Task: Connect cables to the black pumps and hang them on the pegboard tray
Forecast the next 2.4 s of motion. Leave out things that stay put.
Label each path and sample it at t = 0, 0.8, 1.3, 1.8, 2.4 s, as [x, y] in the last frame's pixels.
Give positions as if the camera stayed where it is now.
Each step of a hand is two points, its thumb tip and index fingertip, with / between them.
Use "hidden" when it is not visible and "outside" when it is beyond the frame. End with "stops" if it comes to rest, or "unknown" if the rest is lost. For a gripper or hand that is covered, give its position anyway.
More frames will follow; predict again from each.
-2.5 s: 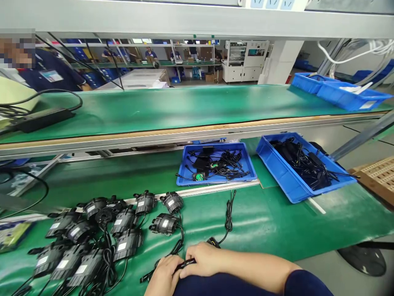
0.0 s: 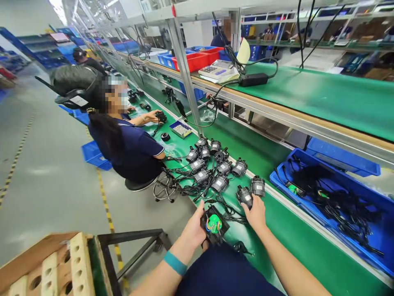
black circuit box with cord: [214, 224] outside outside hidden hidden
left hand: [206, 200]/[215, 205] outside outside unknown

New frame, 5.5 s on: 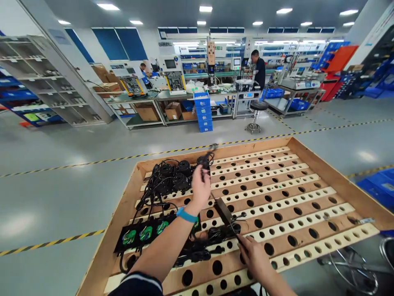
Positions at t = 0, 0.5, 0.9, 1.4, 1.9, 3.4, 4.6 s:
black pump with cable: [203, 165] [204, 176] stops
black circuit box with cord: [223, 211] [214, 223] [220, 222] [225, 216] [217, 212] [210, 218] [210, 219]
left hand: [206, 175]/[203, 166] [202, 193]/[201, 192] [215, 205]/[208, 215] [233, 220]/[220, 209] [225, 216]/[212, 200] [218, 229]/[206, 206] [208, 231]/[213, 218]
right hand: [241, 244]/[235, 236] [227, 240]/[228, 251] [235, 237]/[235, 241] [223, 255]/[235, 265] [252, 243]/[240, 234] [238, 242]/[238, 226] [232, 236]/[232, 234]

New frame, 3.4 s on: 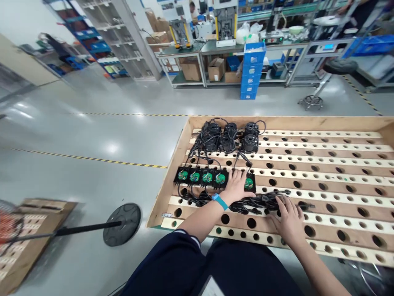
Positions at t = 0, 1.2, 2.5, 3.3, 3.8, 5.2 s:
left hand: [255, 194]/[245, 171] [244, 192]/[250, 183] [248, 192]/[248, 174] [257, 185]/[252, 172] outside outside
right hand: [272, 210]/[275, 198] [266, 204]/[267, 203] [256, 199]/[259, 191] unknown

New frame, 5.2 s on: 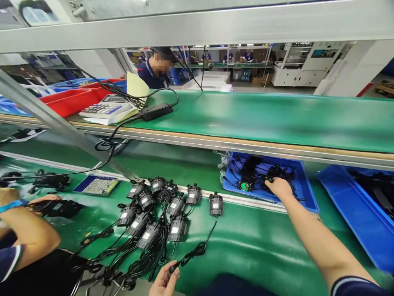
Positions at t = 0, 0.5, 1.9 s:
black circuit box with cord: [275, 175] [261, 266] hidden
left hand: [178, 267]/[177, 261] [189, 277]/[189, 275] outside
right hand: [267, 181]/[273, 183] [265, 277]/[263, 256] outside

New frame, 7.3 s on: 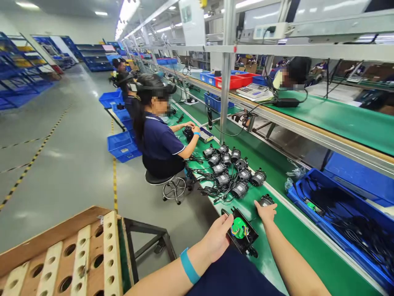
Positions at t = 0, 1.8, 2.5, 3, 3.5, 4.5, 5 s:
black circuit box with cord: [240, 230] hidden outside outside outside hidden hidden

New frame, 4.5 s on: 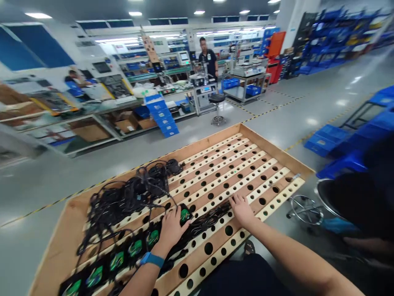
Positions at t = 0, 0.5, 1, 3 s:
right hand: [233, 207]/[228, 203] outside outside unknown

